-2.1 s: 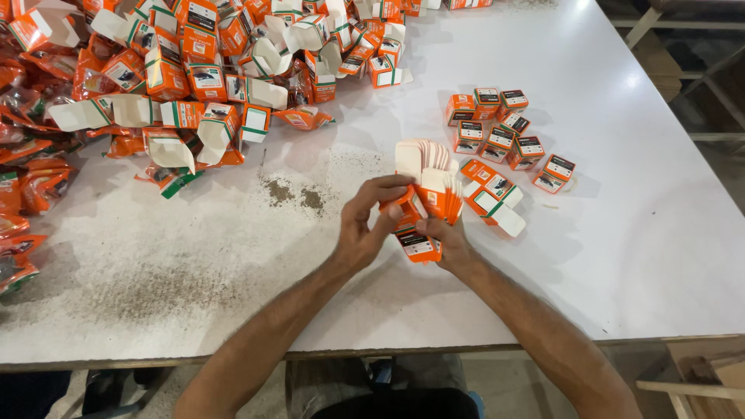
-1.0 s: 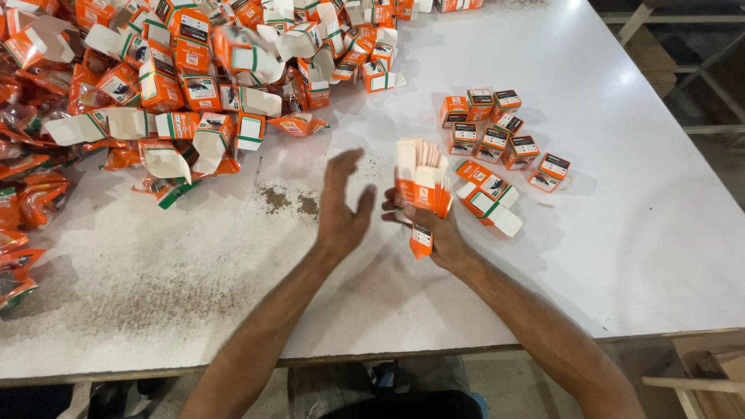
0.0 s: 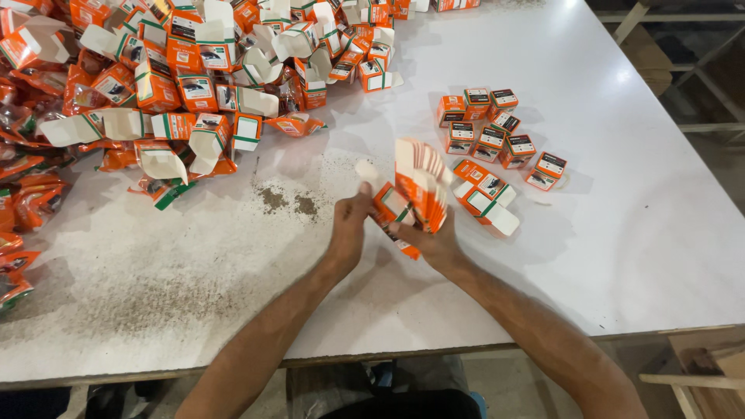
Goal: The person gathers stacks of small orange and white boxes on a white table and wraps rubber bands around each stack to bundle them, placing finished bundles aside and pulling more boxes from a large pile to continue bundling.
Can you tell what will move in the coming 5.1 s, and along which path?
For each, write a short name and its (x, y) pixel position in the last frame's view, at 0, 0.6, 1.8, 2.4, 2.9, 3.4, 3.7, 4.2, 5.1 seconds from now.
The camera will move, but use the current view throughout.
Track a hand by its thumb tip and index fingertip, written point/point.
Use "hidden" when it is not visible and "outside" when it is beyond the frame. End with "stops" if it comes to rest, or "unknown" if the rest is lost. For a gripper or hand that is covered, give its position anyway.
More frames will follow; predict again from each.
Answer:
stack of flat orange and white cartons: (424, 192) (422, 195) (421, 200) (421, 212) (433, 208) (436, 204) (411, 205) (422, 202) (440, 207)
small orange and white carton: (392, 209) (398, 221) (282, 116) stops
small orange and white carton: hidden hidden (406, 213) (388, 218) (401, 229) (392, 207) (352, 166) (276, 87) (276, 87)
small orange and white carton: hidden hidden hidden hidden hidden hidden hidden (406, 222) (416, 240)
left hand: (372, 181)/(388, 207) (368, 194)/(369, 190) (375, 205)/(371, 201) (372, 201)/(374, 209) (378, 203)/(379, 201) (375, 196)/(369, 202) (369, 197)/(362, 175) (379, 207)/(372, 204) (390, 209)/(399, 202)
right hand: (394, 224)/(401, 186) (403, 214)/(396, 192) (412, 214)/(388, 199) (390, 249)/(402, 205) (414, 227)/(401, 203) (403, 235)/(414, 200) (403, 225)/(392, 204) (414, 217)/(389, 207) (415, 235)/(412, 205)

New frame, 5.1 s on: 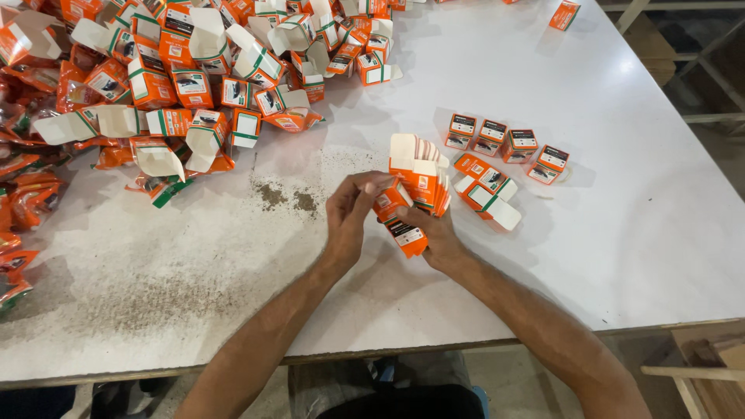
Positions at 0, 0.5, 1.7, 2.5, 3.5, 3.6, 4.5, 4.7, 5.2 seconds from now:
stack of flat orange and white cartons: (425, 183) (431, 182) (442, 178) (434, 196) (420, 196) (421, 194) (391, 189) (391, 198) (395, 214)
small orange and white carton: (399, 216) (409, 217) (253, 196) stops
small orange and white carton: hidden hidden (428, 197) (399, 211) (363, 192) (278, 117) (249, 137) stops
small orange and white carton: hidden hidden hidden hidden hidden hidden (379, 207) (376, 224) (376, 223)
left hand: (373, 185)/(382, 178) (384, 192)/(390, 198) (408, 181)/(404, 180) (389, 197)/(380, 174) (347, 182)/(339, 176) (319, 184)/(288, 151) (352, 194)/(348, 193) (359, 203)/(359, 179) (358, 205)/(348, 180)
right hand: (398, 211)/(397, 182) (404, 204)/(400, 184) (433, 189)/(411, 183) (404, 230)/(415, 186) (393, 219)/(398, 191) (397, 211)/(397, 192) (380, 199)/(361, 194) (374, 217)/(371, 191) (369, 245)/(380, 201)

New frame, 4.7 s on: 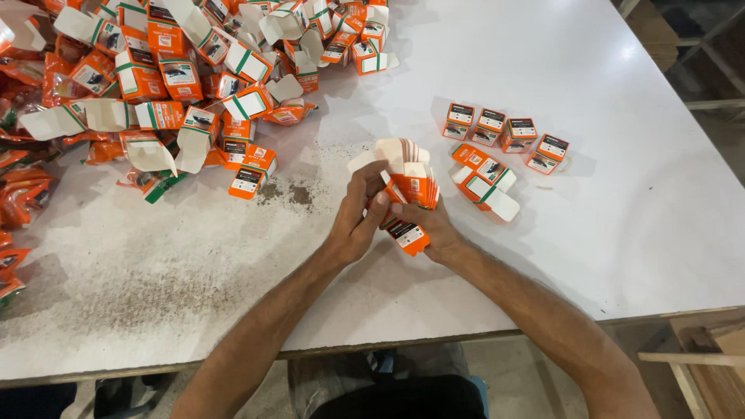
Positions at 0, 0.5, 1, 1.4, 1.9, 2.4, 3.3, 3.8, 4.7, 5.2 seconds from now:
stack of flat orange and white cartons: (416, 186) (423, 204) (487, 222) (467, 214) (439, 212) (436, 205) (419, 224) (429, 210) (421, 216) (424, 222)
small orange and white carton: (398, 215) (396, 213) (453, 254) (439, 244) (299, 190) (112, 118) stops
small orange and white carton: hidden hidden hidden hidden hidden (420, 231) (396, 235) (407, 251) (179, 79) (145, 84)
left hand: (381, 192)/(380, 166) (378, 194)/(365, 167) (436, 235)/(437, 225) (427, 233)/(424, 232) (387, 209)/(378, 170) (388, 213)/(383, 202) (375, 207)/(379, 193) (385, 220)/(389, 212) (337, 199)/(310, 168) (384, 223)/(380, 222)
right hand: (398, 207)/(391, 179) (394, 239)/(405, 190) (464, 250)/(447, 213) (437, 234)/(432, 208) (425, 230)/(410, 208) (426, 222)/(402, 203) (388, 259)/(404, 196) (405, 235)/(402, 205) (401, 234)/(395, 211) (411, 228)/(389, 217)

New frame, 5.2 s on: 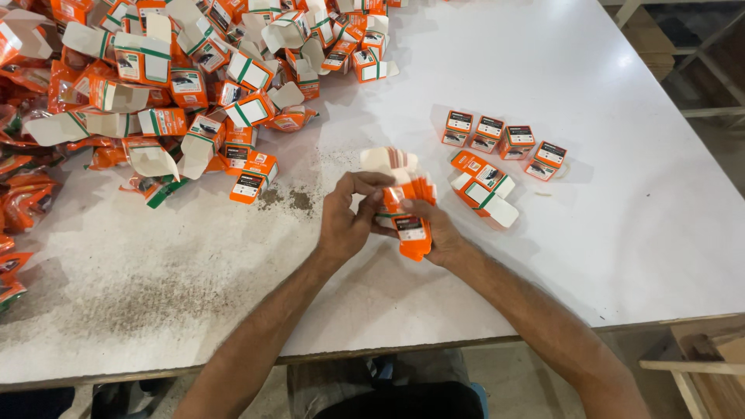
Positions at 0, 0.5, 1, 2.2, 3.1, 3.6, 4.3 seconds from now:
stack of flat orange and white cartons: (417, 196) (420, 182) (418, 180) (415, 179) (427, 179) stops
small orange and white carton: (398, 209) (397, 209) (393, 208) (168, 20) (235, 74) stops
left hand: (378, 195)/(373, 194) (382, 186)/(386, 196) (369, 177)/(373, 168) (366, 169)/(358, 133) (390, 187)/(393, 192) (372, 174)/(380, 165) (393, 186)/(386, 175)
right hand: (404, 200)/(383, 193) (391, 208)/(392, 185) (389, 214)/(390, 186) (400, 203)/(391, 180) (399, 206)/(399, 180) (398, 207)/(398, 176) (395, 207)/(408, 169)

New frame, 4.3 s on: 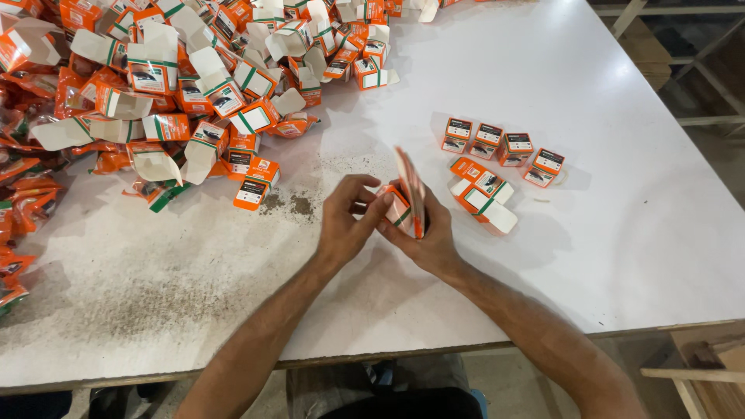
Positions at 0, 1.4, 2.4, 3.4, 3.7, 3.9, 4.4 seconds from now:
small orange and white carton: (396, 206) (211, 63) stops
small orange and white carton: hidden (390, 212) (407, 227) (152, 83) stops
left hand: (385, 200)/(378, 189) (375, 192)/(391, 210) (379, 202)/(393, 197) (377, 197)/(373, 196) (378, 199)/(374, 181) (372, 197)/(379, 195) (371, 194)/(382, 187)
right hand: (385, 222)/(399, 185) (382, 232)/(392, 193) (405, 206)/(401, 192) (411, 206)/(388, 197) (399, 215)/(399, 187) (389, 223)/(393, 195) (403, 208)/(397, 185)

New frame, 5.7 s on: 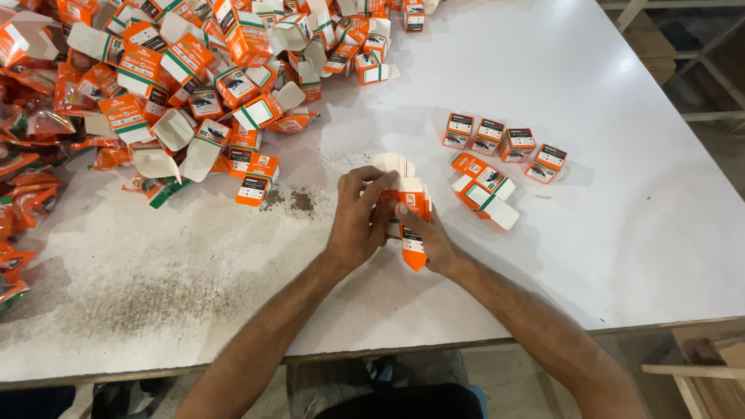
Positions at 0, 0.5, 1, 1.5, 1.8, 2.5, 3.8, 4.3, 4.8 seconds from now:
stack of flat orange and white cartons: (414, 209) (412, 202) (404, 210) (417, 188) (417, 194) (417, 197) (410, 199) (409, 201) (414, 195)
small orange and white carton: (246, 41) (322, 99) stops
small orange and white carton: hidden (395, 222) (387, 207) (399, 221) (399, 225) (138, 18) (63, 44) stops
left hand: (386, 203)/(385, 177) (382, 201)/(383, 179) (371, 186)/(373, 185) (378, 197)/(384, 190) (375, 194)/(383, 194) (366, 187)/(353, 149) (383, 193)/(390, 215) (376, 197)/(376, 176) (375, 192)/(383, 192)
right hand: (399, 212)/(380, 199) (395, 215)/(389, 195) (380, 231)/(393, 186) (399, 205)/(391, 185) (400, 207)/(394, 192) (406, 201)/(391, 188) (386, 221)/(387, 198) (382, 221)/(381, 203) (400, 202)/(390, 197)

